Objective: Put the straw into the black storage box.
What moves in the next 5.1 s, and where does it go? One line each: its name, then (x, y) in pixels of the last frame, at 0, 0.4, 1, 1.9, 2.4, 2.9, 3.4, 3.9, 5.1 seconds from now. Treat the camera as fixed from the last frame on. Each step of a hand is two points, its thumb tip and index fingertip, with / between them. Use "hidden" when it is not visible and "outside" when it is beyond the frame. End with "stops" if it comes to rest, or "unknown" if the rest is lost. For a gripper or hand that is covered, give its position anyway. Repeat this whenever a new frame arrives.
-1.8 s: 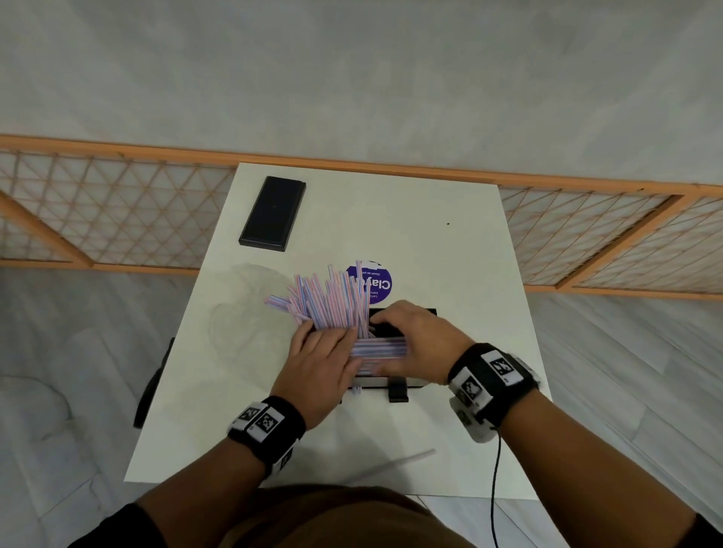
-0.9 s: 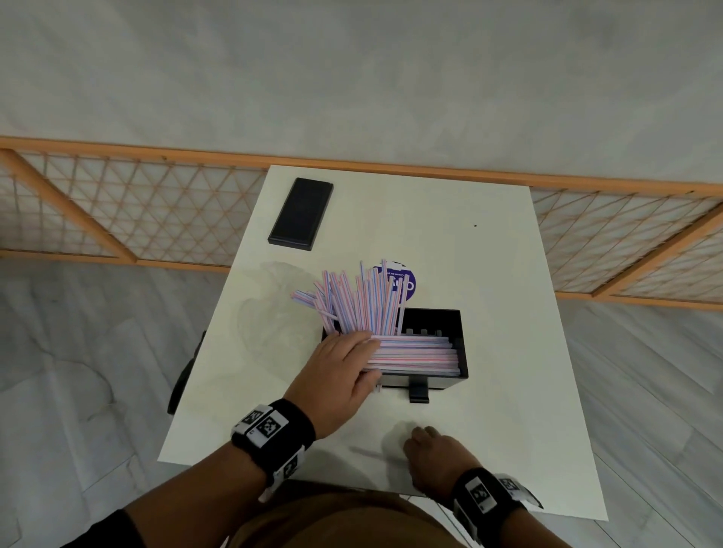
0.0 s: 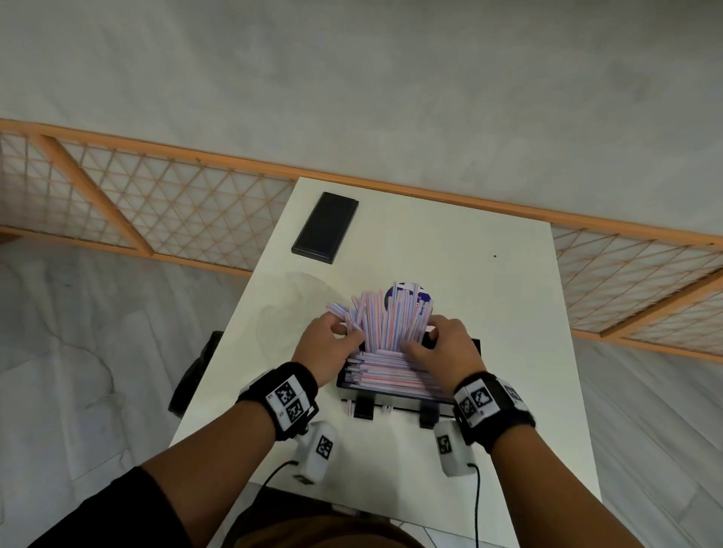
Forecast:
bunch of pink and blue striped straws: (387, 339) (387, 333) (415, 328) (464, 276) (380, 335) (390, 349) (397, 360) (397, 364) (397, 373)
left hand: (360, 329)/(354, 328) (374, 329)/(369, 333) (377, 330)/(360, 303) (419, 341)/(404, 302) (321, 293)/(362, 307) (357, 335)/(368, 329) (396, 374)/(379, 344) (398, 387)/(383, 346) (376, 411)/(386, 384)
right hand: (402, 341)/(415, 330) (381, 347)/(383, 315) (429, 294)/(434, 286) (460, 265)/(464, 246) (400, 343)/(387, 325) (371, 376)/(377, 336) (414, 370)/(422, 356) (396, 366)/(415, 372) (427, 300)/(432, 297)

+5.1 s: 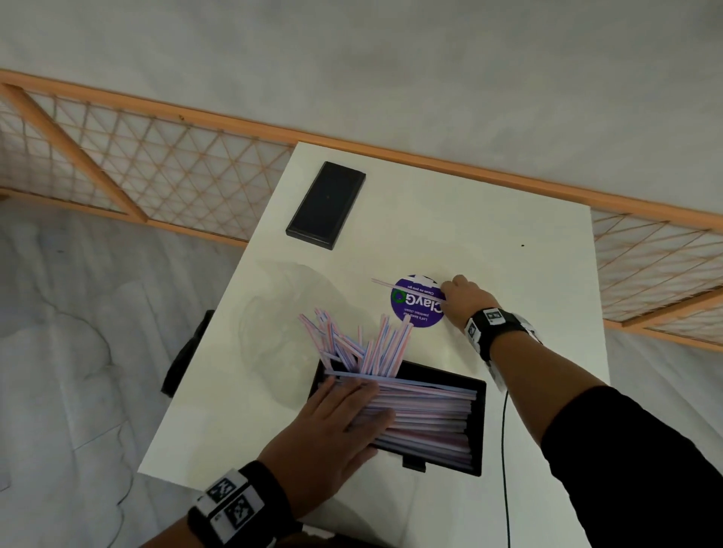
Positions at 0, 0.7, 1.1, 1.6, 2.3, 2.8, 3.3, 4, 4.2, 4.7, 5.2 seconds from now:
bunch of pink and blue striped straws: (401, 401) (414, 402) (386, 401) (382, 397) (374, 395) (399, 407) (361, 397) (390, 405) (399, 406) (383, 395) (384, 395)
single striped straw: (411, 290) (421, 397) (386, 398) hidden hidden hidden hidden hidden hidden hidden hidden
single striped straw: (332, 438) (332, 438) (332, 438) (332, 438) (332, 438) (332, 438) (332, 438) (332, 438) (332, 438) (332, 438) (322, 425)
left hand: (374, 448)/(387, 413) (385, 446)/(398, 406) (347, 421)/(347, 399) (363, 439)/(359, 380) (360, 431)/(368, 375) (358, 428)/(357, 383) (363, 426)/(363, 378) (353, 402)/(347, 364) (361, 395)/(356, 366) (312, 363)/(321, 367) (336, 430)/(320, 431)
right hand: (441, 298)/(446, 293) (479, 391)/(480, 389) (430, 415)/(435, 409) (369, 377)/(386, 345) (354, 356)/(371, 337) (413, 317)/(422, 325) (368, 389)/(373, 373) (441, 429)/(446, 403) (462, 439)/(453, 429) (419, 415)/(422, 393) (428, 438)/(428, 420)

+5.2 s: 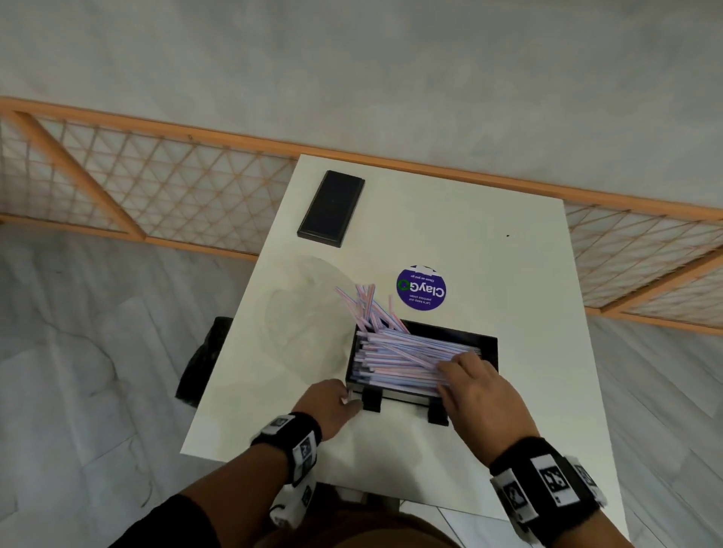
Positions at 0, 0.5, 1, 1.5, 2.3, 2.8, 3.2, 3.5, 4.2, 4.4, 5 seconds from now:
bunch of pink and blue striped straws: (404, 359) (409, 357) (409, 358) (429, 363) (396, 357) (390, 351) (392, 347) (398, 348) (425, 357) (406, 357) (391, 357)
single striped straw: (349, 395) (343, 414) (354, 453) (427, 359) hidden hidden hidden hidden hidden hidden hidden
left hand: (361, 400)/(346, 404) (332, 443)/(319, 442) (286, 463)/(280, 467) (398, 357)/(392, 355) (374, 328)/(358, 309) (379, 309)/(386, 306) (380, 310)/(385, 300) (382, 316)/(380, 306) (377, 309)/(368, 296) (375, 311)/(370, 300) (371, 308)/(369, 302)
right hand: (445, 391)/(444, 376) (415, 399)/(422, 378) (426, 406)/(433, 378) (470, 391)/(464, 369) (404, 316)/(402, 297) (374, 317)/(385, 322) (379, 314)/(378, 310) (395, 298)/(403, 303) (435, 276)/(442, 276) (416, 325)/(421, 321) (419, 357)/(412, 340)

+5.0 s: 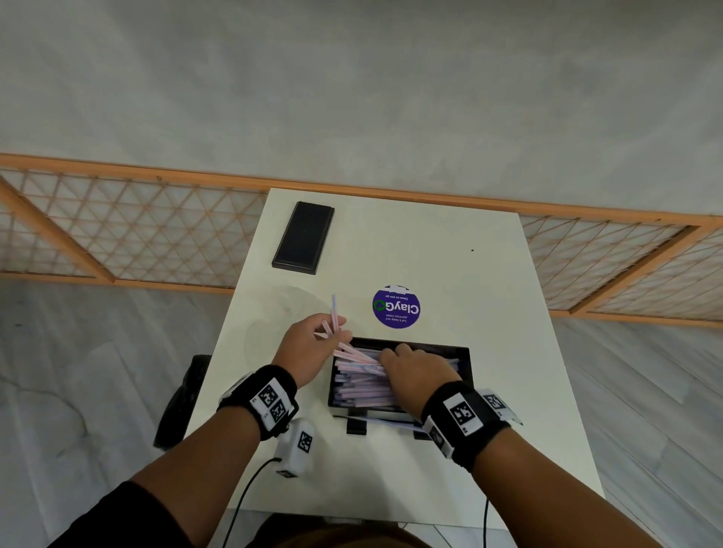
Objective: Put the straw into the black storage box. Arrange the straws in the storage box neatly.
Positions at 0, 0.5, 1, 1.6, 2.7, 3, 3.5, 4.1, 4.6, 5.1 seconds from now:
bunch of pink and blue striped straws: (371, 376) (385, 374) (384, 377) (390, 377) (409, 379) (410, 378) (406, 377) (387, 378) (399, 372) (397, 372)
single striped straw: (382, 420) (382, 420) (382, 420) (382, 420) (394, 423) (398, 424) (453, 430) hidden hidden hidden
left hand: (347, 331)/(345, 325) (354, 347)/(353, 336) (329, 310)/(332, 311) (343, 313)/(349, 315) (377, 347)/(354, 313) (386, 380)/(377, 342) (375, 373)/(370, 333) (376, 390)/(374, 338) (381, 405)/(380, 378) (378, 404)/(379, 388)
right hand: (397, 373)/(389, 358) (383, 392)/(381, 384) (413, 412)/(409, 386) (425, 396)/(432, 354) (393, 435)/(389, 434) (388, 428)/(389, 428) (457, 430)/(462, 434) (400, 382)/(406, 376) (396, 444)/(406, 387) (398, 436)/(404, 389)

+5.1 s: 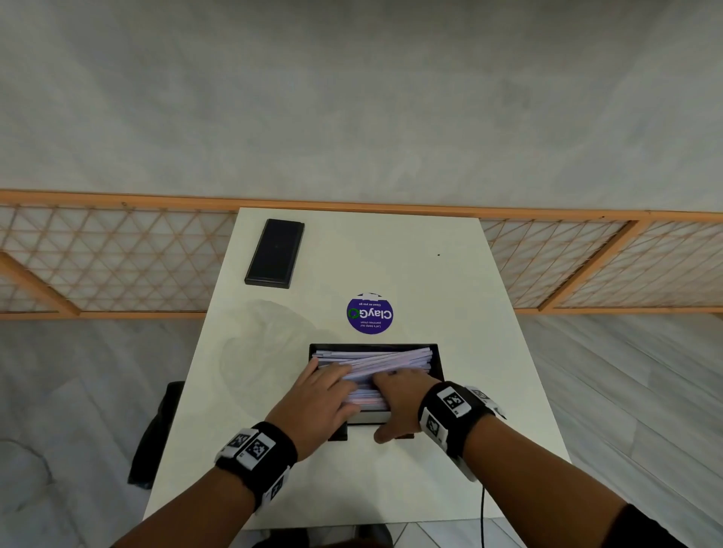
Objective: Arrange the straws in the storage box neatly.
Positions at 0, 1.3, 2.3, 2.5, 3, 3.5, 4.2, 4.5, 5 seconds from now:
bunch of pink and blue striped straws: (372, 373) (359, 379) (358, 383) (356, 381) (355, 380) (355, 380) (359, 385) (358, 386) (363, 379)
left hand: (354, 405)/(355, 390) (318, 387)/(322, 382) (351, 409)/(339, 368) (349, 405)/(340, 366) (349, 408)/(347, 381) (348, 407)/(349, 387) (349, 406)/(347, 369) (350, 406)/(345, 373) (351, 405)/(344, 376)
right hand: (376, 435)/(380, 389) (369, 394)/(382, 380) (348, 389)/(366, 362) (341, 386)/(366, 375) (332, 393)/(345, 379) (330, 398)/(345, 388) (322, 402)/(341, 391) (327, 395)/(338, 378) (377, 390)/(384, 387)

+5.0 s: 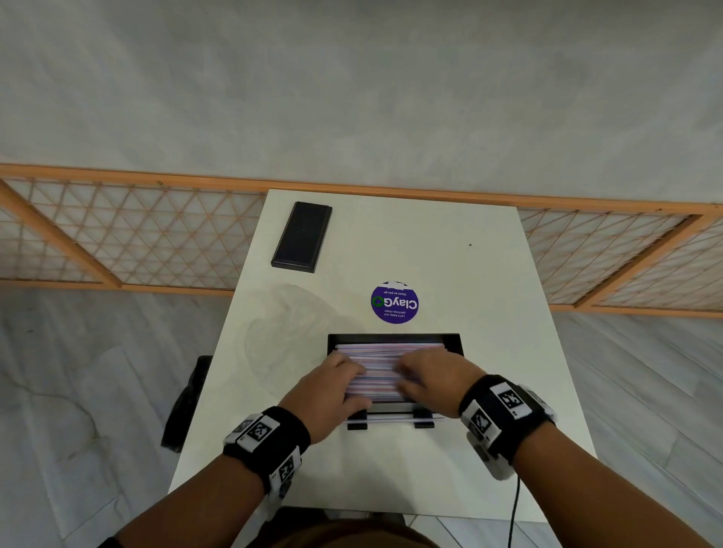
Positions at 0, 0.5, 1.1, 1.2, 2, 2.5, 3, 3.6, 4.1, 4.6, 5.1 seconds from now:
bunch of pink and blue striped straws: (384, 371) (385, 364) (384, 360) (384, 360) (380, 378) (378, 379) (375, 385) (375, 388) (374, 386) stops
left hand: (371, 396)/(365, 365) (367, 394)/(366, 373) (371, 396)/(369, 374) (370, 396)/(368, 376) (372, 396)/(368, 353) (374, 397)/(366, 370) (373, 377)/(375, 358) (366, 346)/(367, 346) (365, 346)/(369, 339) (362, 347)/(366, 340) (345, 337)/(352, 335)
right hand: (398, 383)/(406, 380) (360, 403)/(387, 386) (360, 429)/(362, 388) (361, 426)/(365, 388) (368, 423)/(372, 376) (363, 420)/(374, 354) (367, 415)/(366, 364) (363, 412)/(366, 370) stops

